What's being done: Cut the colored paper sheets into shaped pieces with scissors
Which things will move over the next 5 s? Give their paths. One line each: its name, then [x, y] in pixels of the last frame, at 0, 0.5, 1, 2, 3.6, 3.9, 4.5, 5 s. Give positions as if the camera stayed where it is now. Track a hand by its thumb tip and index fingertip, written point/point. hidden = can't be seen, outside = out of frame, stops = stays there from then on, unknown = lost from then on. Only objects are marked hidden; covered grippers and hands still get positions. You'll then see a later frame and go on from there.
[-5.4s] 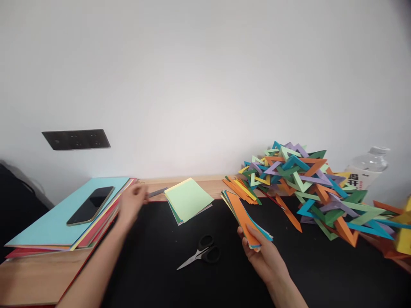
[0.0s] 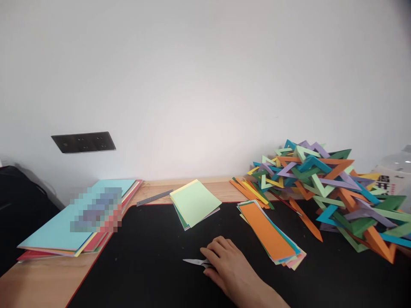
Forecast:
black-handled scissors: [205, 264] [206, 247] [218, 229] [235, 203] [237, 190] [244, 190] [224, 194] [221, 200]
light green creased paper sheet: [195, 202] [195, 202] [196, 202] [208, 197] [215, 221] [215, 220] [175, 198] [187, 195]
right hand: [209, 269]/[200, 256] [220, 257]/[208, 246] unknown

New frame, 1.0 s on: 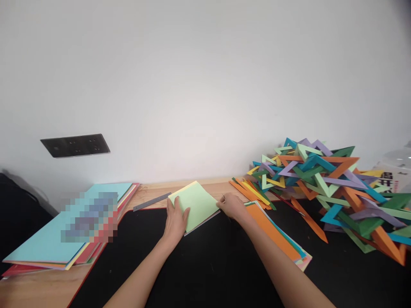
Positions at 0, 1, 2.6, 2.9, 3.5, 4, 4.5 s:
black-handled scissors: [219, 233] [235, 205] [238, 191] [244, 191] [224, 195] [221, 202] [224, 201]
light green creased paper sheet: [195, 204] [207, 199] [215, 225] [215, 224] [173, 202] [185, 198] [192, 204]
left hand: [187, 208]/[181, 196] [178, 192]/[177, 192] [183, 206]/[194, 198] unknown

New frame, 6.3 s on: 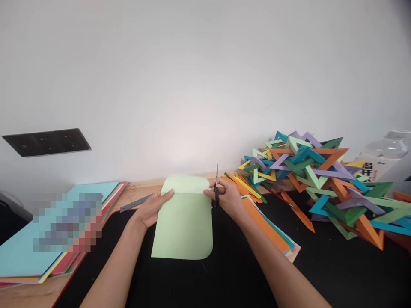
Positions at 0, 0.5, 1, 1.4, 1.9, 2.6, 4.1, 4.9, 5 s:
black-handled scissors: [216, 188] [233, 183] [255, 228] [256, 224] [267, 222] [235, 185] [249, 195] [232, 212] [234, 208]
light green creased paper sheet: [185, 212] [186, 206] [187, 204] [193, 188] [187, 183] [183, 201] [173, 186] [171, 203] [165, 200]
left hand: [177, 193]/[183, 195] [175, 190]/[180, 188] [177, 188]/[180, 185] [182, 178]/[186, 173] [175, 177]/[180, 172] [180, 179]/[187, 176] [168, 174]/[174, 171] [167, 175]/[175, 174] [160, 172]/[168, 170]
right hand: [203, 190]/[212, 190] [223, 188]/[228, 188] [264, 239]/[257, 228] [269, 238]/[256, 227] [254, 223]/[252, 213] [215, 191]/[227, 188] [258, 220]/[239, 207] [236, 240]/[220, 221] [237, 235]/[221, 218]

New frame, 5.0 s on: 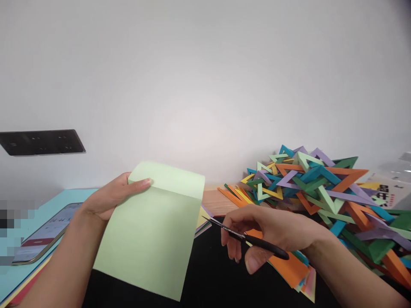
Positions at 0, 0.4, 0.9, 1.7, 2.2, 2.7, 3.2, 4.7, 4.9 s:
black-handled scissors: [241, 236] [239, 231] [236, 246] stops
light green creased paper sheet: [158, 219] [168, 223] [174, 230] [177, 232] [175, 237] stops
left hand: [155, 184]/[164, 182] [167, 190]/[177, 190] [178, 200]/[187, 200] [181, 205]/[188, 205] [182, 203]/[189, 207] stops
right hand: [246, 278]/[224, 247] [239, 256]/[223, 240] [236, 272]/[222, 252] [236, 273]/[223, 258] [238, 277]/[223, 259] [238, 279]/[223, 260] [237, 276]/[224, 259] [238, 276]/[227, 261] [237, 276]/[227, 260]

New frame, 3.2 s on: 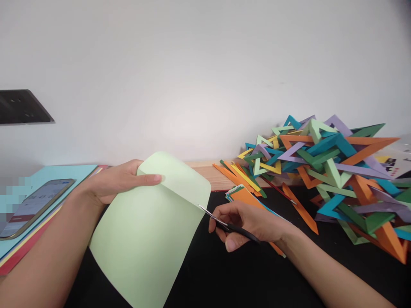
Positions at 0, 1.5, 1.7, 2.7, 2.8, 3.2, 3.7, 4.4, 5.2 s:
light green creased paper sheet: [157, 217] [157, 216] [157, 217] [158, 216] [158, 216] [160, 214] [161, 210] [167, 208] [163, 212]

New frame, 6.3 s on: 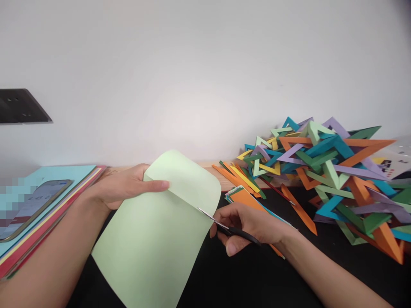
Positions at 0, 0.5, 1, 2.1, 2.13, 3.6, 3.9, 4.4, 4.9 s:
light green creased paper sheet: [164, 218] [162, 219] [162, 219] [167, 220] [167, 220] [171, 219] stops
left hand: [169, 192]/[180, 183] [169, 190]/[179, 184] [175, 186]/[182, 184] [177, 187]/[188, 181] [177, 187]/[189, 181] [176, 188]/[188, 178] [177, 188]/[188, 178] [179, 190]/[192, 177] [179, 189]/[192, 178]
right hand: [226, 260]/[213, 240] [225, 258]/[213, 240] [225, 257]/[214, 240] [227, 259]/[217, 243] [227, 260]/[217, 244] [227, 261]/[215, 243] [226, 260]/[215, 244] [232, 269]/[218, 246] [227, 260]/[218, 246]

